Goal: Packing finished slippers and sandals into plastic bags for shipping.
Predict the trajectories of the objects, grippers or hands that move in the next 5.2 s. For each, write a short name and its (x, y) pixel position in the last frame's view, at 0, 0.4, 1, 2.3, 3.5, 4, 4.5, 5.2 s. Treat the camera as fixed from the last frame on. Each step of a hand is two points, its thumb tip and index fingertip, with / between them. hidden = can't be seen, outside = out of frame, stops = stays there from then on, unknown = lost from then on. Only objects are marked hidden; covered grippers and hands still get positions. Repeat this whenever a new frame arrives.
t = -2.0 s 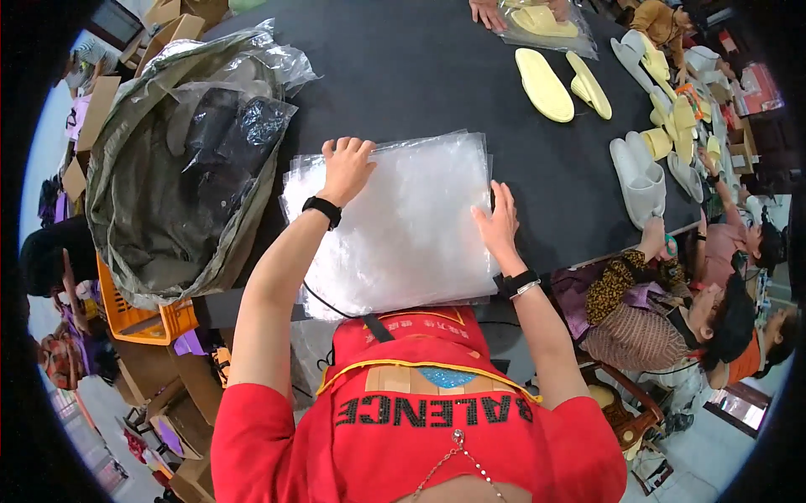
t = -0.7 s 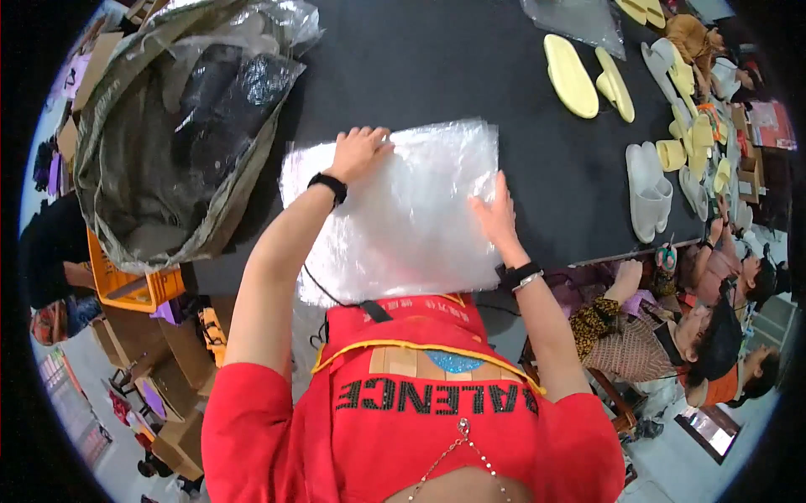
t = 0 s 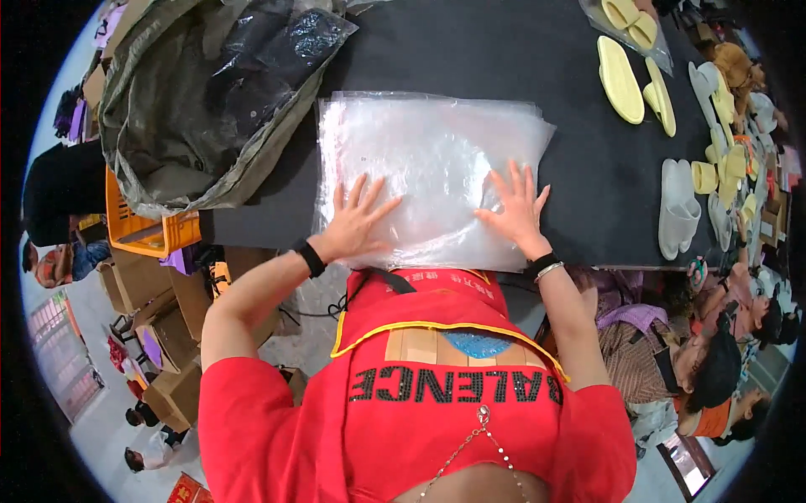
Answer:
pair of black slippers: (268, 63) (268, 63) (268, 63) (280, 51) (469, 132) (449, 165) (448, 169) (433, 157)
left hand: (385, 250)/(399, 200) (392, 258)/(407, 212) (375, 251)/(406, 217) (265, 74)/(238, 78) (393, 98)/(389, 63) (405, 193)/(398, 175) (391, 173)/(389, 149) (394, 195)/(400, 166)
right hand: (480, 214)/(495, 175) (478, 231)/(479, 195) unknown

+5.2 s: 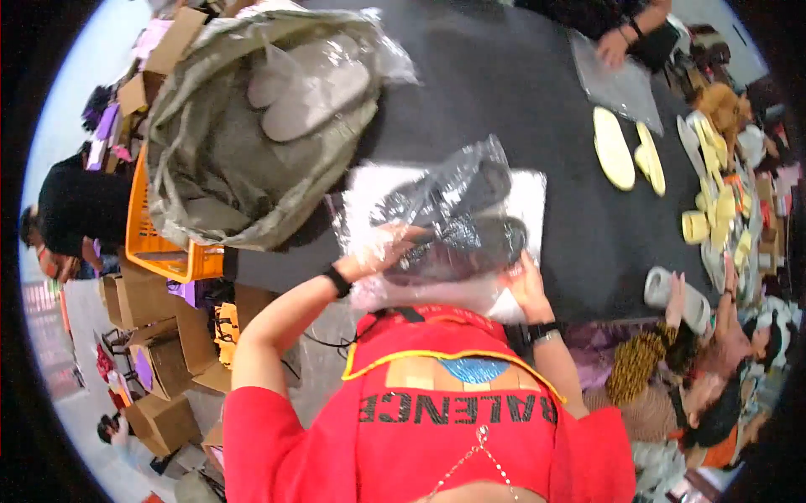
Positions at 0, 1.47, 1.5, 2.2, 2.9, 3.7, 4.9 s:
pair of black slippers: (451, 224) (449, 223) (453, 224) (457, 228) (484, 233) (686, 179) (686, 179)
left hand: (416, 255)/(422, 230) (436, 223)/(443, 218) (454, 232)/(459, 226) (438, 231)/(446, 225) (467, 243)/(487, 222) (432, 249)/(440, 228) (298, 116)/(298, 118)
right hand: (523, 250)/(512, 248) (524, 281)/(517, 282) (521, 282)/(514, 284) (509, 289)/(511, 291) (535, 266)/(542, 247) (492, 268)/(494, 236) (468, 299)/(469, 260)

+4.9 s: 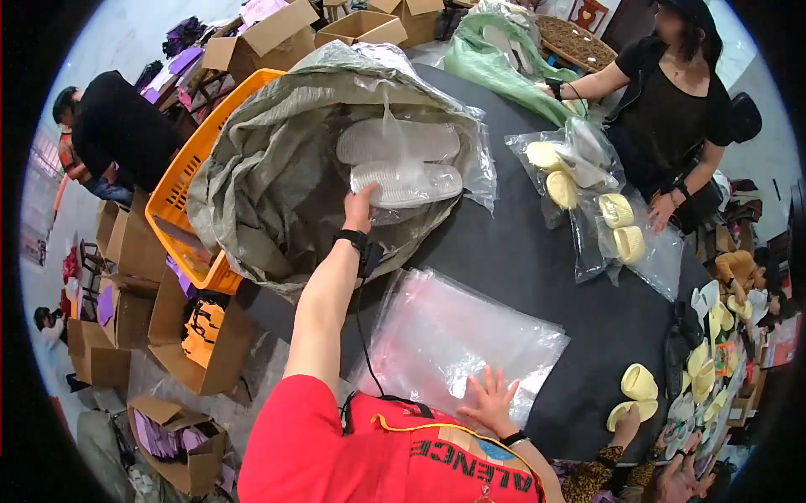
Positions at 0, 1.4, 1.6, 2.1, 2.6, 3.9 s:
pair of white slippers: (401, 163) (432, 350) (445, 353) (453, 350) (471, 354) (509, 359)
left hand: (375, 186)/(372, 185) (382, 310)/(368, 291) (388, 311)/(384, 314) (396, 341)/(413, 329) (451, 352)/(458, 341) (497, 350)/(502, 343)
right hand: (458, 412)/(472, 379) (492, 382)/(487, 382) (505, 379)/(501, 377) (501, 402)/(516, 384) (511, 394)/(510, 387) (464, 415)/(491, 397)

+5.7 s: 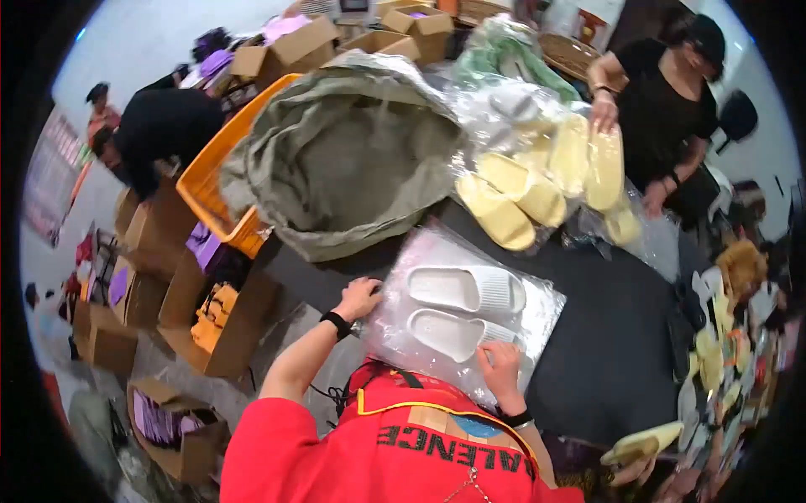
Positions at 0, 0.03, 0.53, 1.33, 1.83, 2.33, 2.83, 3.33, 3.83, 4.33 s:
gray-green woven sack: (346, 157) (346, 157) (341, 160) (346, 177) (371, 186) (364, 175) (373, 187) (325, 176) (287, 192) (132, 248)
left hand: (381, 296)/(379, 281) (381, 299)/(380, 284) (285, 184)/(248, 167) (354, 281)/(401, 247) (268, 232)/(258, 173) (285, 177)/(323, 156) (339, 292)/(365, 273) (290, 310)/(252, 243) (251, 245)/(228, 222) (101, 349)/(84, 344)
right hand: (481, 352)/(484, 352) (474, 351)/(477, 349) (470, 354)/(472, 352) (388, 284)/(414, 262) (467, 253)/(494, 236) (437, 292)/(462, 270) (410, 273)/(425, 250) (343, 271)/(343, 251) (246, 277)/(249, 246) (268, 299)/(252, 257)

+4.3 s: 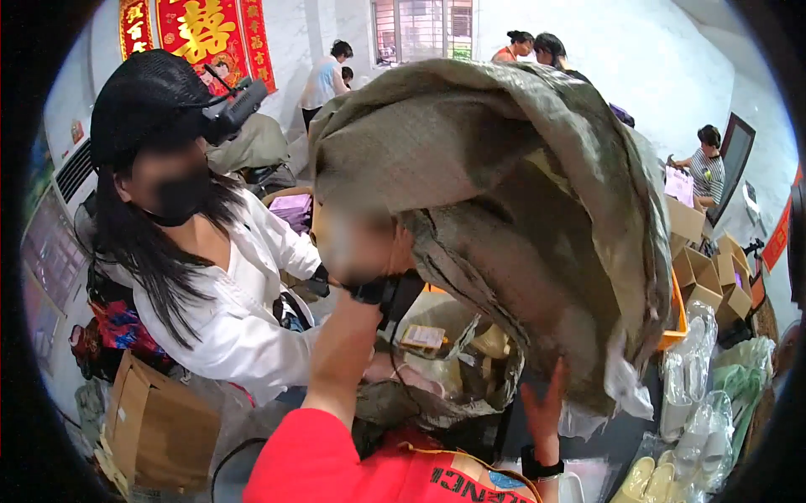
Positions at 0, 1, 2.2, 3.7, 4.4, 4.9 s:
pair of pink slippers in a clear bag: (405, 388) (405, 388) (405, 388) (406, 394) (565, 386) (579, 402)
gray-green woven sack: (504, 214) (293, 269) hidden hidden hidden hidden
gray-green woven sack with a yellow label: (441, 358) (457, 351) (435, 353) (492, 411) (562, 461) (562, 461)
left hand: (398, 216)/(392, 189) (186, 256)/(173, 257) (371, 332)/(380, 312) (421, 383)/(429, 374) (570, 341)/(567, 348) (604, 358)/(604, 351)
right hand: (528, 389)/(562, 361) (494, 396)/(508, 371) (486, 410)/(511, 406) (461, 473)/(464, 471) outside outside

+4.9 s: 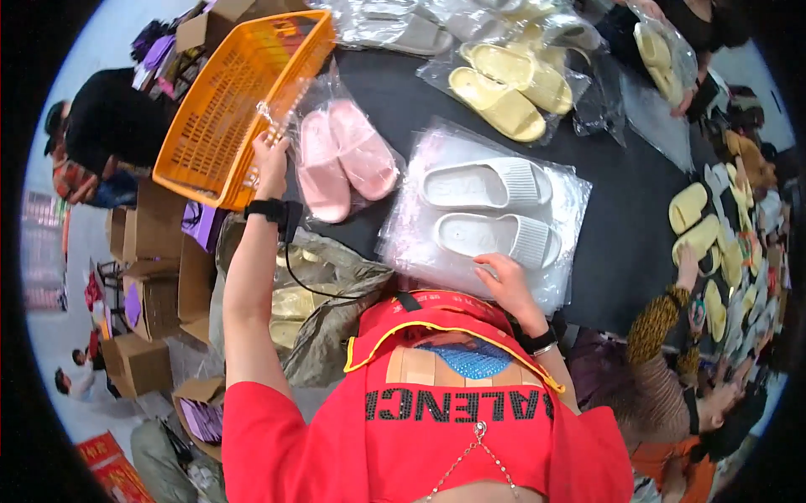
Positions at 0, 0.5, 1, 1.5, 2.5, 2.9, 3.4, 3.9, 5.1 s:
pair of white slippers: (491, 211) (495, 208) (499, 213) (481, 208) (643, 202) stops
pair of pink slippers in a clear bag: (343, 157) (346, 155) (346, 155) (346, 155) (346, 155) (347, 153) (366, 135) (484, 211) (466, 208)
left hand: (283, 132)/(279, 129) (461, 211)/(472, 192) (496, 231)/(505, 215) (482, 213)/(486, 207) (463, 157)/(469, 136) (356, 164)/(343, 151) (359, 117)/(348, 122) (401, 189)/(404, 191) (455, 212)/(467, 203)
right hand: (480, 271)/(479, 262) (537, 273)/(544, 261) (532, 278)/(548, 262) (534, 278)/(549, 259) (517, 284)/(537, 264) unknown

